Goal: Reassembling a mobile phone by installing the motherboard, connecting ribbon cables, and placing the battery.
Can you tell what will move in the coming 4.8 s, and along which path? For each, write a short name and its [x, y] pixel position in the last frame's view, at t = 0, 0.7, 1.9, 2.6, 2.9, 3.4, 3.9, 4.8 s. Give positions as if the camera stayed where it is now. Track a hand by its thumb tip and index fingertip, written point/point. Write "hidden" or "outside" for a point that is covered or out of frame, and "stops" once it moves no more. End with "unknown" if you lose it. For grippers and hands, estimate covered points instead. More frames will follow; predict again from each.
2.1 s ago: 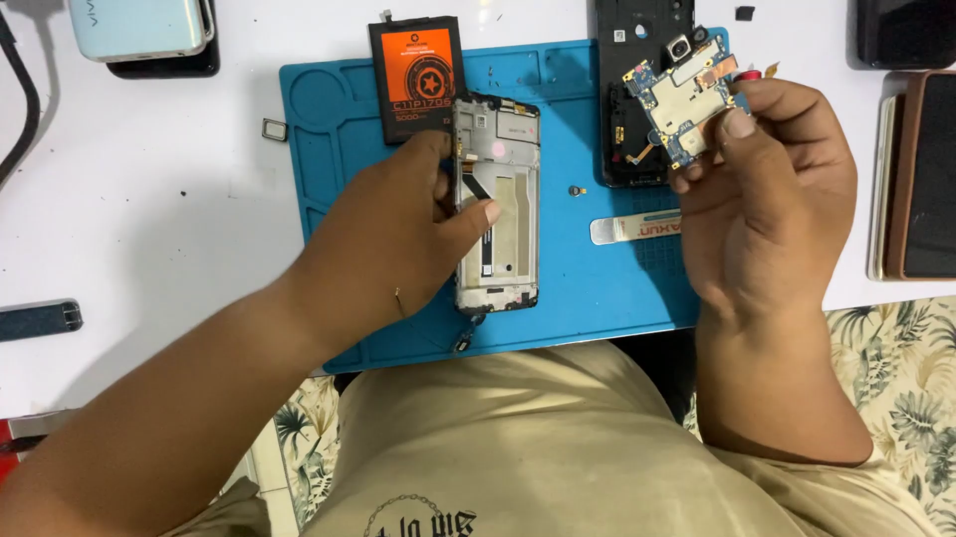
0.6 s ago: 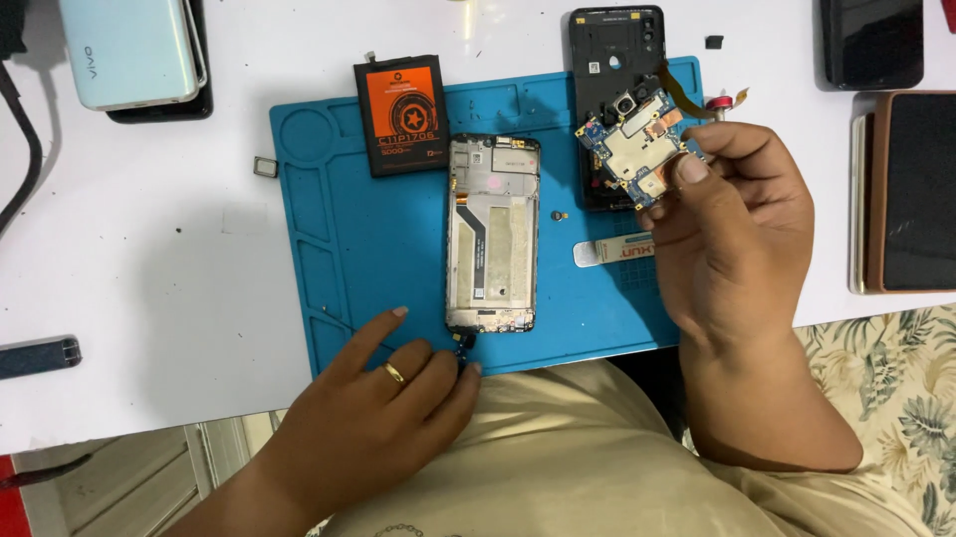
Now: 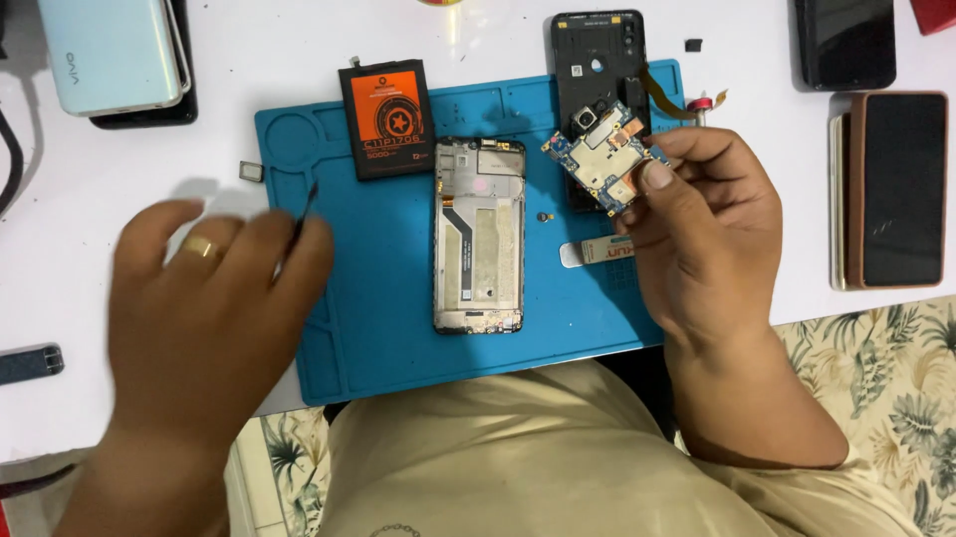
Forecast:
open phone frame: [480, 234] [478, 233] [466, 288] stops
phone motherboard: [606, 157] [603, 160] [469, 220] stops
small charging board with antenna wire: [303, 216] [339, 156] stops
left hand: [265, 226]/[307, 227] [522, 285]/[449, 208] [432, 214]/[444, 190] [441, 237]/[443, 202] [432, 289]/[446, 191] [432, 290]/[451, 199] [433, 287]/[447, 188] [437, 289]/[449, 192]
right hand: [652, 170]/[661, 147] [649, 169]/[663, 148] [505, 208]/[498, 201] [501, 203]/[495, 196] [497, 217]/[491, 193] [502, 213]/[493, 202] [493, 220]/[491, 190] [484, 237]/[477, 189]

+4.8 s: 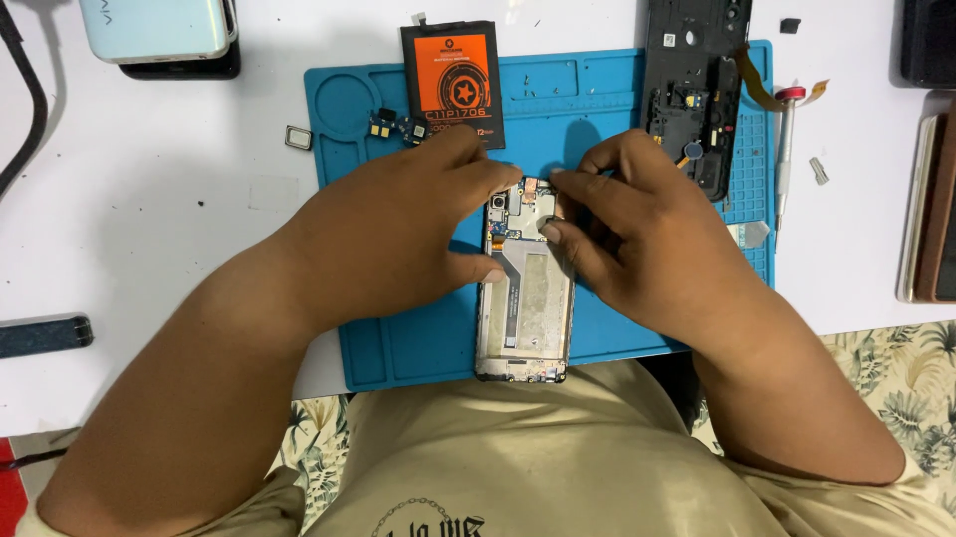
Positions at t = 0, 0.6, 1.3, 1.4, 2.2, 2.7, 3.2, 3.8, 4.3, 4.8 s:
open phone frame: [526, 280] [527, 280] [528, 281] [527, 283] [524, 281] [540, 267] [546, 264] [550, 266] [544, 263] [553, 262]
phone motherboard: [529, 210] [529, 211] [535, 217] [533, 218] [532, 212] [540, 195] [543, 193] [549, 192] [561, 181] [561, 181]
left hand: [496, 281]/[514, 176] [487, 281]/[516, 185] [493, 271]/[531, 185] [491, 272]/[533, 184] [485, 285]/[475, 249] [480, 296]/[494, 235] [495, 284]/[490, 237] [489, 286]/[490, 239] [495, 283]/[507, 228] [499, 272]/[503, 226]
right hand: [553, 230]/[551, 176] [550, 232]/[535, 200] [551, 233]/[543, 206] [552, 235]/[543, 205] [558, 251]/[552, 213] [583, 221]/[579, 192] [579, 223]/[573, 186] [551, 226]/[544, 172] [683, 205]/[668, 143] [710, 154]/[693, 143]

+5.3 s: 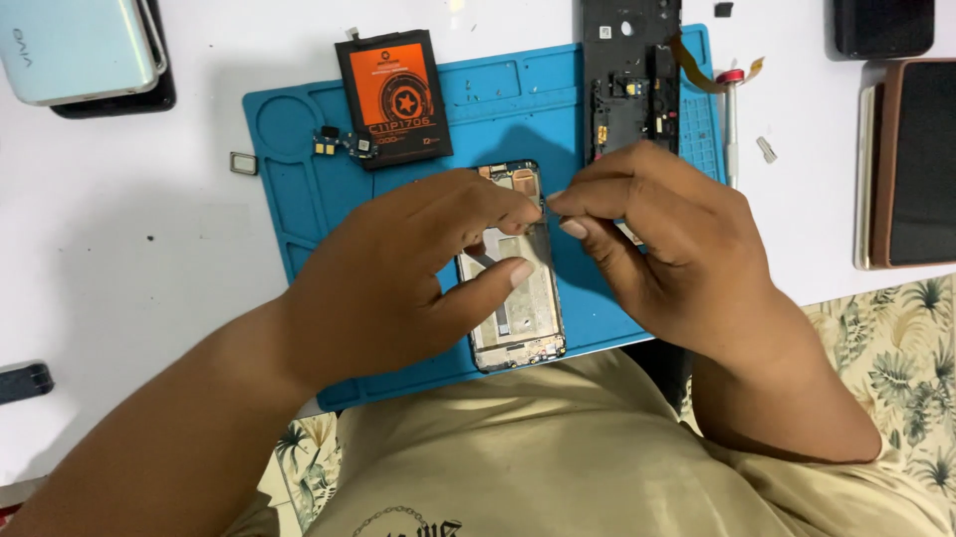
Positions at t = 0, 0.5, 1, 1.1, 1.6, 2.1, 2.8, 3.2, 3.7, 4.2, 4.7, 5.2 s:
coin vibration motor with short flex: [547, 209] [532, 239] [527, 256] [543, 234] [526, 245] [527, 223] [532, 232] [531, 232] [529, 232] [528, 229] [534, 219] [527, 218]
left hand: [518, 272]/[530, 229] [501, 254]/[526, 218] [501, 264]/[540, 194] [514, 271]/[535, 181] [544, 296]/[518, 239] [500, 243]/[503, 236] [504, 238]/[502, 259] [516, 248]/[500, 260] [500, 243]/[505, 251] [488, 230]/[489, 259] [506, 226]/[503, 227] [503, 213]/[473, 247]
right hand: [573, 218]/[561, 205] [556, 256]/[553, 237] [542, 264]/[544, 249] [566, 246]/[562, 237] [556, 252]/[533, 215] [623, 215]/[615, 184] [557, 234]/[549, 209] [561, 234]/[547, 208] [559, 235]/[543, 214] [546, 227]/[541, 216] [578, 239]/[547, 221] [572, 233]/[544, 208]

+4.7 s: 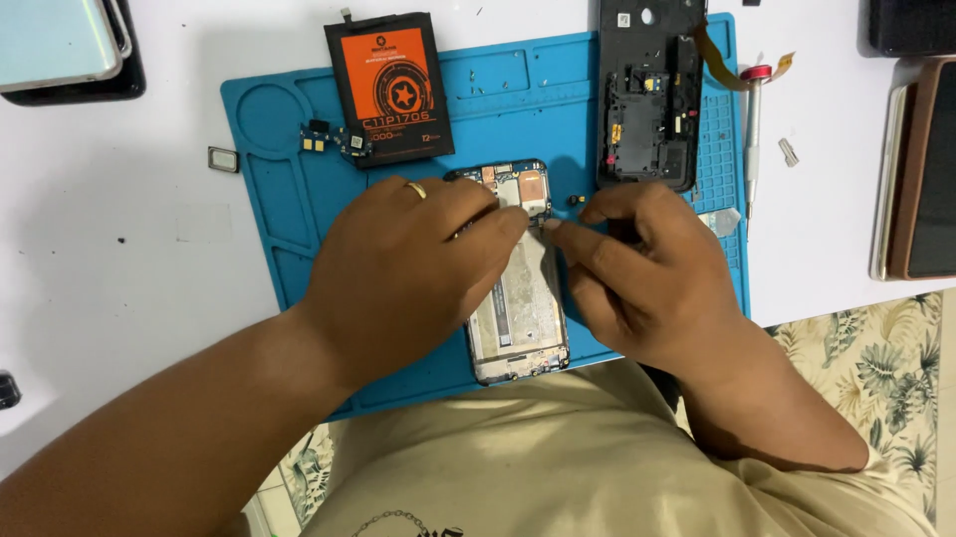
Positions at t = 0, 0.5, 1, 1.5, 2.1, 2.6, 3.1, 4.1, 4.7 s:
coin vibration motor with short flex: [536, 222] [528, 222] [517, 220] stops
orange ribbon cable: [727, 79] [727, 79] [727, 79] [727, 79] [602, 272] [587, 271] [544, 278] [543, 279] [540, 286]
left hand: [506, 231]/[502, 232] [503, 219]/[470, 255] [326, 84]/[307, 118] [350, 136]/[341, 112] [522, 319]/[524, 321] [496, 312]/[489, 332] [485, 231]/[483, 246] [483, 246]/[490, 264] [491, 252]/[511, 258]
right hand: [584, 248]/[551, 228] [576, 240]/[548, 213] [749, 165]/[749, 143] [757, 104]/[804, 43] [605, 281]/[637, 270] [601, 271]/[599, 284] [576, 327]/[575, 320] [534, 329]/[543, 330] [551, 346]/[541, 335]

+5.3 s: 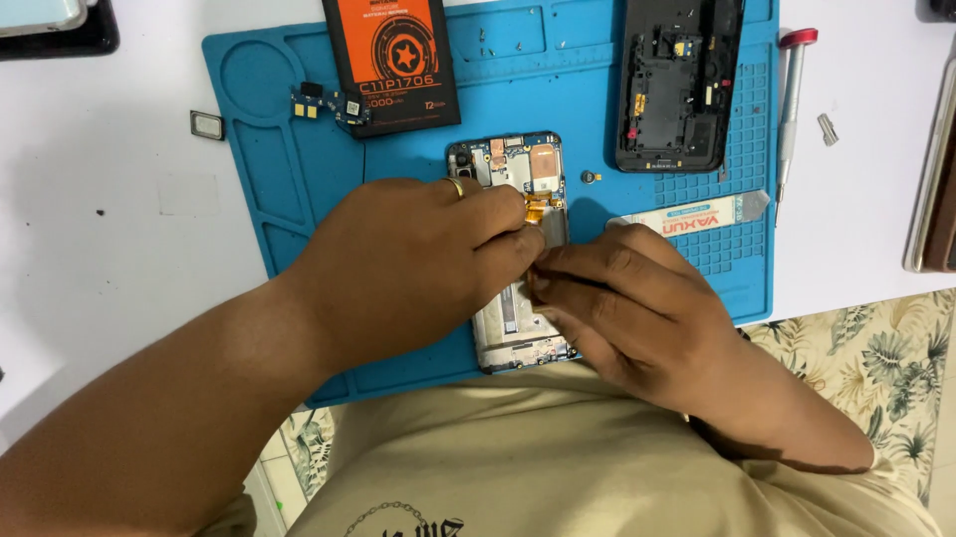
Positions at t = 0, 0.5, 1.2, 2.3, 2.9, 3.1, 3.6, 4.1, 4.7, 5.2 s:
orange ribbon cable: [535, 246] [562, 253] [552, 244] [550, 244] [551, 244] [551, 244] [551, 244] [551, 247] stops
left hand: [497, 235]/[518, 239] [509, 226]/[489, 240] [507, 220]/[499, 225] [504, 216]/[518, 208] [505, 206]/[515, 212] [506, 211]/[521, 203] [509, 211]/[521, 206] [511, 207]/[512, 218] [506, 223]/[514, 215] [499, 220]/[507, 218]
right hand: [546, 312]/[537, 293] [585, 312]/[566, 285] [590, 292]/[579, 276] [585, 290]/[570, 277] [588, 292]/[569, 279] [580, 293]/[564, 275] [584, 293]/[565, 279] [576, 300]/[560, 285] [536, 286]/[547, 218] [531, 272]/[546, 213]

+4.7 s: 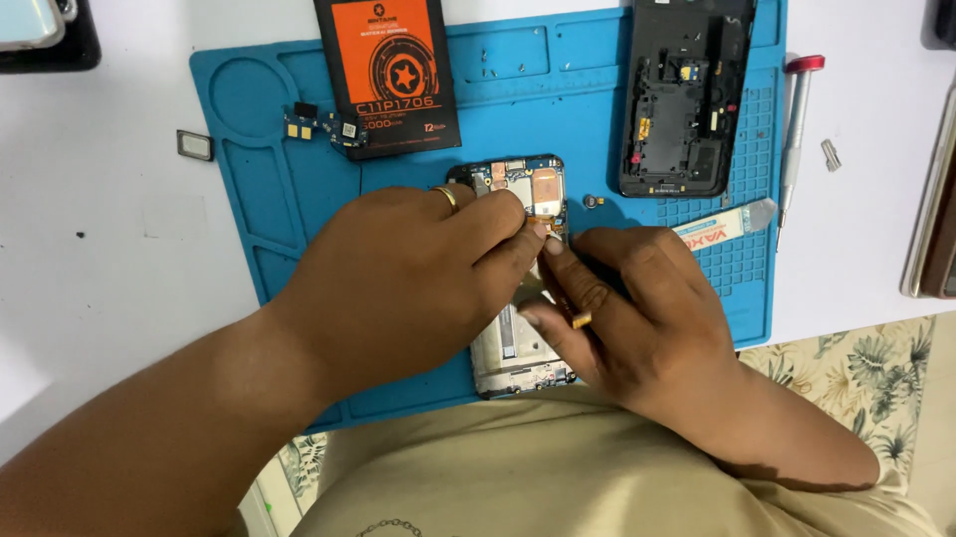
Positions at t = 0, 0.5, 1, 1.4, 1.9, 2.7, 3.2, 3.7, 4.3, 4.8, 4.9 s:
orange ribbon cable: [550, 279] [544, 277] [544, 276] [543, 278] [568, 292] [558, 276] [561, 284] stops
left hand: [505, 247]/[513, 238] [498, 245]/[506, 242] [500, 245]/[509, 237] [494, 248]/[505, 244] [493, 238]/[495, 239] [489, 237]/[498, 237] [493, 235]/[495, 240] [489, 230]/[489, 239] [485, 235]/[494, 236] [491, 232]/[509, 224] [491, 236]/[518, 218]
right hand: [536, 314]/[547, 243] [531, 300]/[547, 238] [529, 298]/[550, 229] [531, 300]/[551, 228] [559, 288]/[551, 251] [546, 267]/[550, 225] [547, 264]/[545, 233] [547, 256]/[546, 233] [543, 259]/[537, 232] [548, 262]/[540, 233] [548, 264]/[541, 235]

